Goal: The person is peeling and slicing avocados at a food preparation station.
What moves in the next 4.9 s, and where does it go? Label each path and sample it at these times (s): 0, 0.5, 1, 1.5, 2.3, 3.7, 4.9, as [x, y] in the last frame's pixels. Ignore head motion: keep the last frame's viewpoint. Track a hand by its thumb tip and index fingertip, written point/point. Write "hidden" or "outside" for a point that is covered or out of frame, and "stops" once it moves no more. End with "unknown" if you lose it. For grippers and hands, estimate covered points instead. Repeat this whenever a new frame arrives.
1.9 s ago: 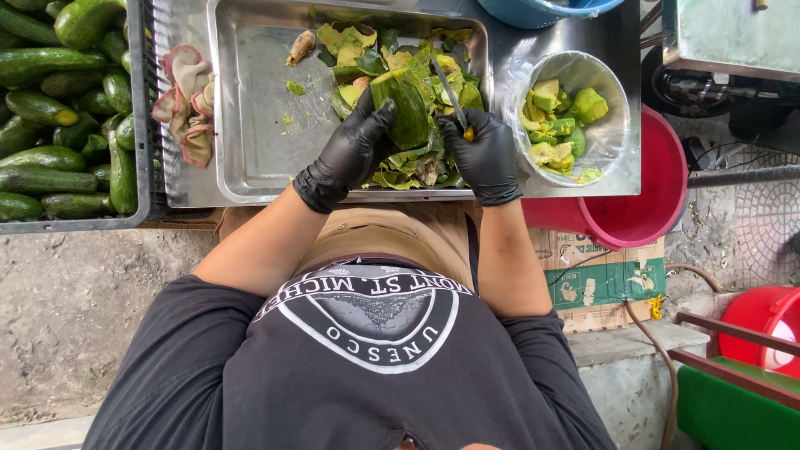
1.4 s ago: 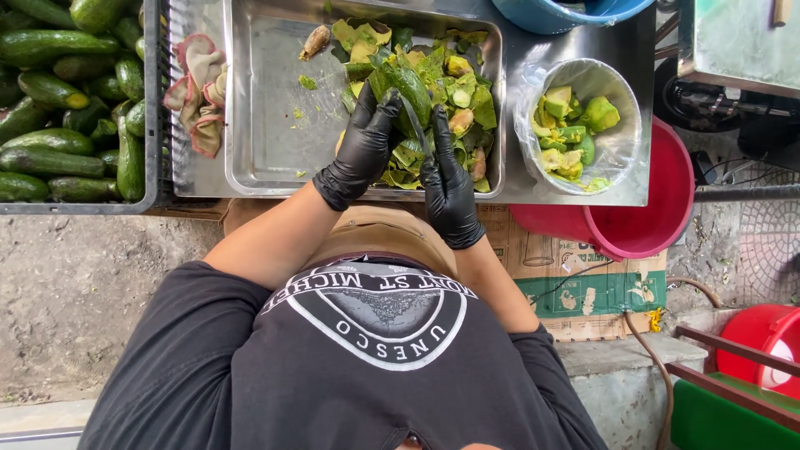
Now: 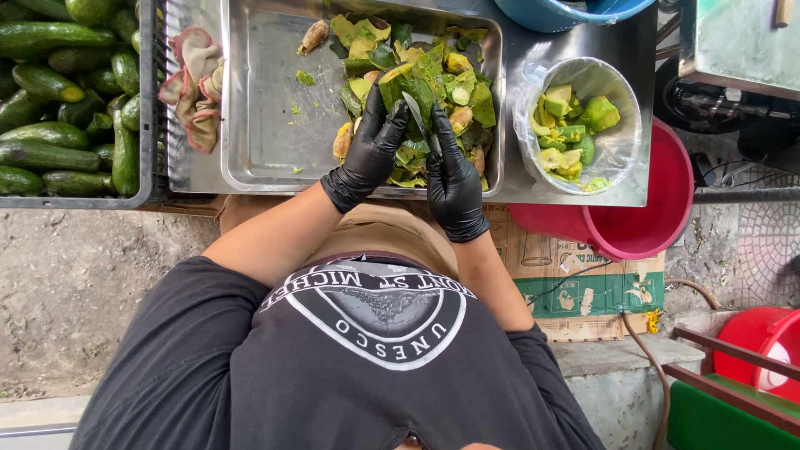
green avocado: [408, 100] [410, 103] [409, 98] [394, 92] [407, 102] [386, 85] [393, 98]
knife with orange handle: [428, 135] [431, 128] [464, 123] [439, 123] [439, 119] [418, 125] [419, 125]
left hand: [402, 111]/[394, 74] [413, 118]/[401, 73] [389, 92]/[401, 68] [392, 98]/[384, 69] [389, 96]/[401, 75] [360, 88]/[378, 65] [399, 119]/[392, 63]
right hand: [436, 154]/[442, 115] [439, 147]/[445, 107] [460, 142]/[472, 108] [432, 136]/[440, 95] [439, 131]/[442, 103] [412, 140]/[419, 105] [424, 150]/[432, 107]

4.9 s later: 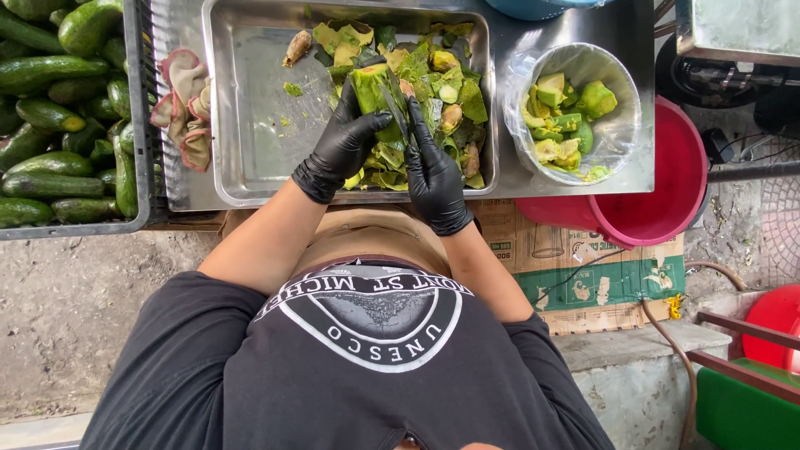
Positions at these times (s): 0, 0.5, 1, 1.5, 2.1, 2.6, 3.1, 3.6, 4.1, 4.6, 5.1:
knife with orange handle: [404, 125] [409, 125] [411, 125] [435, 126] [408, 118] [435, 124] [411, 128] [400, 115] [410, 124] [408, 127] [425, 126]
left hand: [385, 121]/[375, 66] [390, 132]/[380, 70] [397, 133]/[386, 79] [389, 136]/[395, 86] [392, 143]/[393, 88] [379, 117]/[393, 82] [364, 90]/[372, 77] [373, 101]/[368, 75] [377, 105]/[370, 70] [362, 89]/[382, 75] [352, 79]/[388, 76]
right hand: [411, 150]/[415, 107] [411, 147]/[415, 103] [410, 145]/[414, 110] [431, 136]/[441, 100] [414, 143]/[415, 99] [430, 134]/[433, 104] [418, 142]/[436, 99] [406, 141]/[411, 103] [414, 142]/[415, 105] [415, 145]/[430, 103] [417, 141]/[428, 107]

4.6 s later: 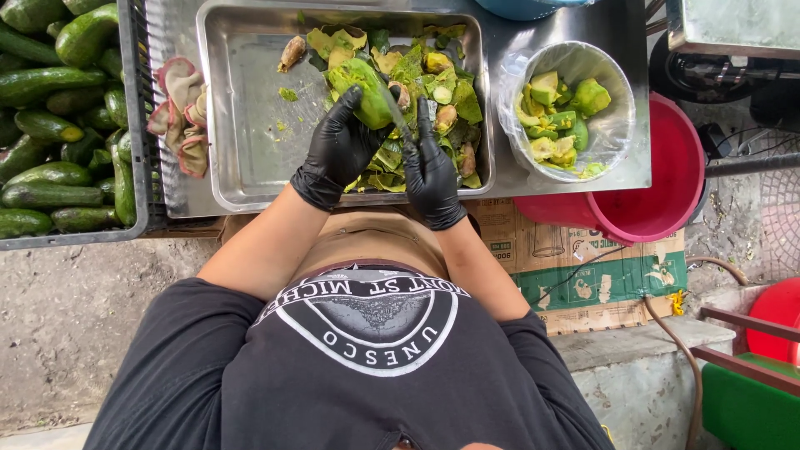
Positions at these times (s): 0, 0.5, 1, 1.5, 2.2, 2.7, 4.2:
knife with orange handle: [402, 127] [421, 126] [416, 128] [377, 146] [371, 141] [372, 136] [377, 142]
left hand: [356, 91]/[375, 77] [345, 82]/[381, 78] [329, 76]/[370, 77] [336, 73]/[371, 82] [357, 78]/[383, 81] [354, 82]/[382, 80] [327, 73]/[372, 73]
right hand: [410, 145]/[423, 103] [412, 141]/[423, 107] [406, 145]/[418, 108] [388, 157]/[379, 121] [389, 152]/[376, 120] [391, 154]/[378, 117] [386, 155]/[386, 117]

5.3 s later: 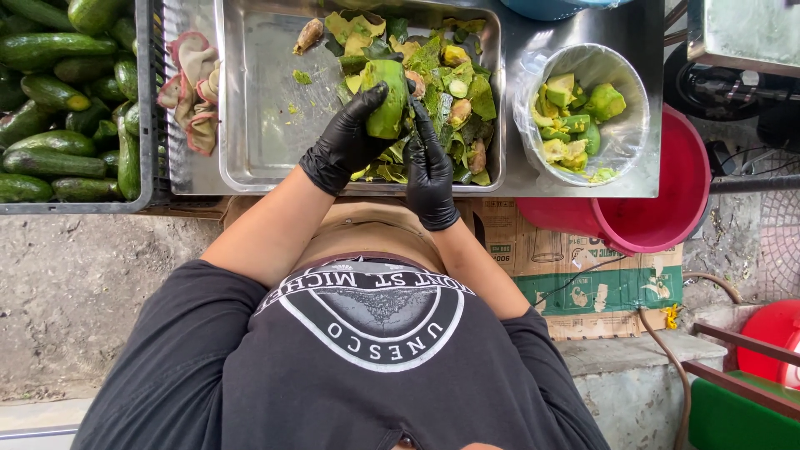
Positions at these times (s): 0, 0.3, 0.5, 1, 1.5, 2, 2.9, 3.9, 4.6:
green avocado: [385, 98] [377, 87] [379, 89] [371, 75] [107, 25] [373, 105] [378, 119] [398, 106] [388, 111]
knife with orange handle: [414, 129] [433, 122] [428, 126] [441, 141] [437, 138] [403, 153] [404, 143] [423, 133] [453, 118]
left hand: [376, 84]/[399, 74] [358, 72]/[382, 62] [330, 64]/[385, 58] [321, 23]/[375, 35] [168, 43]/[208, 23] [338, 68]/[383, 64] [351, 70]/[393, 83] [410, 135]/[394, 82] [383, 122]/[410, 101]
right hand: [413, 144]/[421, 106] [422, 139]/[436, 96] [423, 139]/[428, 106] [433, 156]/[443, 129] [442, 136]/[441, 119] [410, 166]/[418, 126] [404, 158]/[407, 118] [420, 146]/[426, 116] [450, 126]/[460, 101]

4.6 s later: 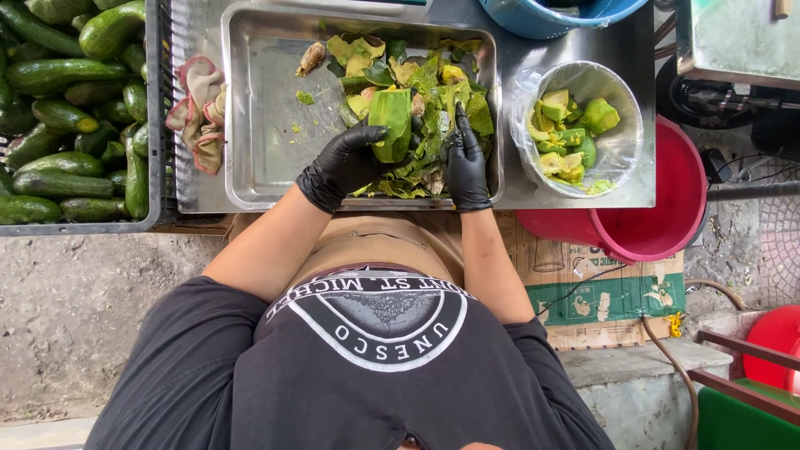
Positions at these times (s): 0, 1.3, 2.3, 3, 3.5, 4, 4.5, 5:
green avocado: [390, 122] [373, 119] [363, 108] [451, 93] [531, 115] [528, 125] [532, 127] [560, 121]
knife with orange handle: [452, 129] [447, 131] [434, 140] [481, 151] [521, 154] [530, 157] [540, 160] [555, 164]
left hand: [385, 133]/[411, 113] [359, 106]/[391, 100] [331, 82]/[376, 80] [428, 100]/[455, 56] [517, 101]/[537, 86] [530, 99]/[542, 111] [529, 112]/[539, 114] [555, 121]/[562, 94]
right hand: [450, 137]/[459, 112] [441, 145]/[450, 116] [426, 150]/[434, 119] [481, 165]/[483, 129] [516, 174]/[539, 141] [526, 177]/[545, 149] [533, 178]/[545, 151] [555, 171]/[560, 151]

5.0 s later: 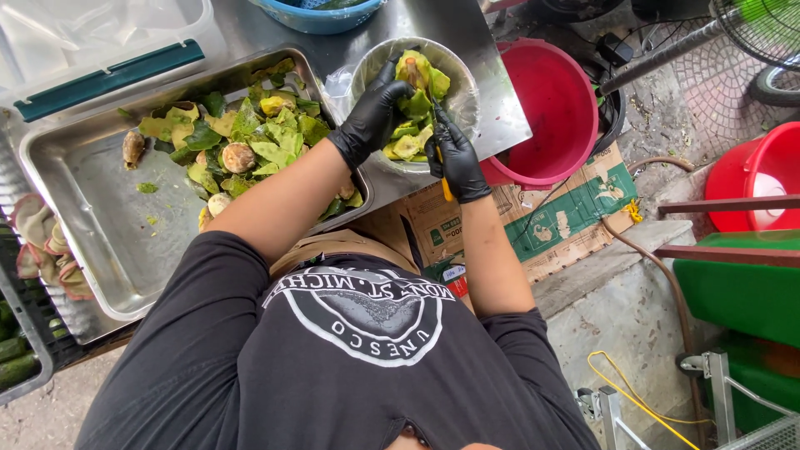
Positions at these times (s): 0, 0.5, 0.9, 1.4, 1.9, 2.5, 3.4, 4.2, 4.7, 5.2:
green avocado: [414, 81] [420, 59] [418, 55] [421, 63] [423, 86] [423, 86] [429, 92] [432, 87] [416, 99] [412, 104]
knife with orange handle: [435, 122] [448, 87] [445, 99] [460, 96] [441, 85] [430, 88] [448, 96] [450, 86] [448, 85] [431, 112]
left hand: [405, 87]/[404, 52] [426, 52]/[436, 25] [427, 53]/[434, 27] [413, 46]/[421, 45] [422, 101]/[427, 64] [423, 100]/[419, 61] [431, 107]/[433, 79] [414, 91]/[426, 78] [407, 100]/[418, 93] [408, 102]/[420, 95]
right hand: [438, 130]/[434, 107] [453, 110]/[447, 83] [456, 119]/[446, 100] [466, 122]/[461, 89] [431, 109]/[443, 79] [421, 106]/[436, 78] [426, 112]/[435, 94] [428, 100]/[428, 98] [450, 106]/[452, 88] [445, 132]/[442, 112]

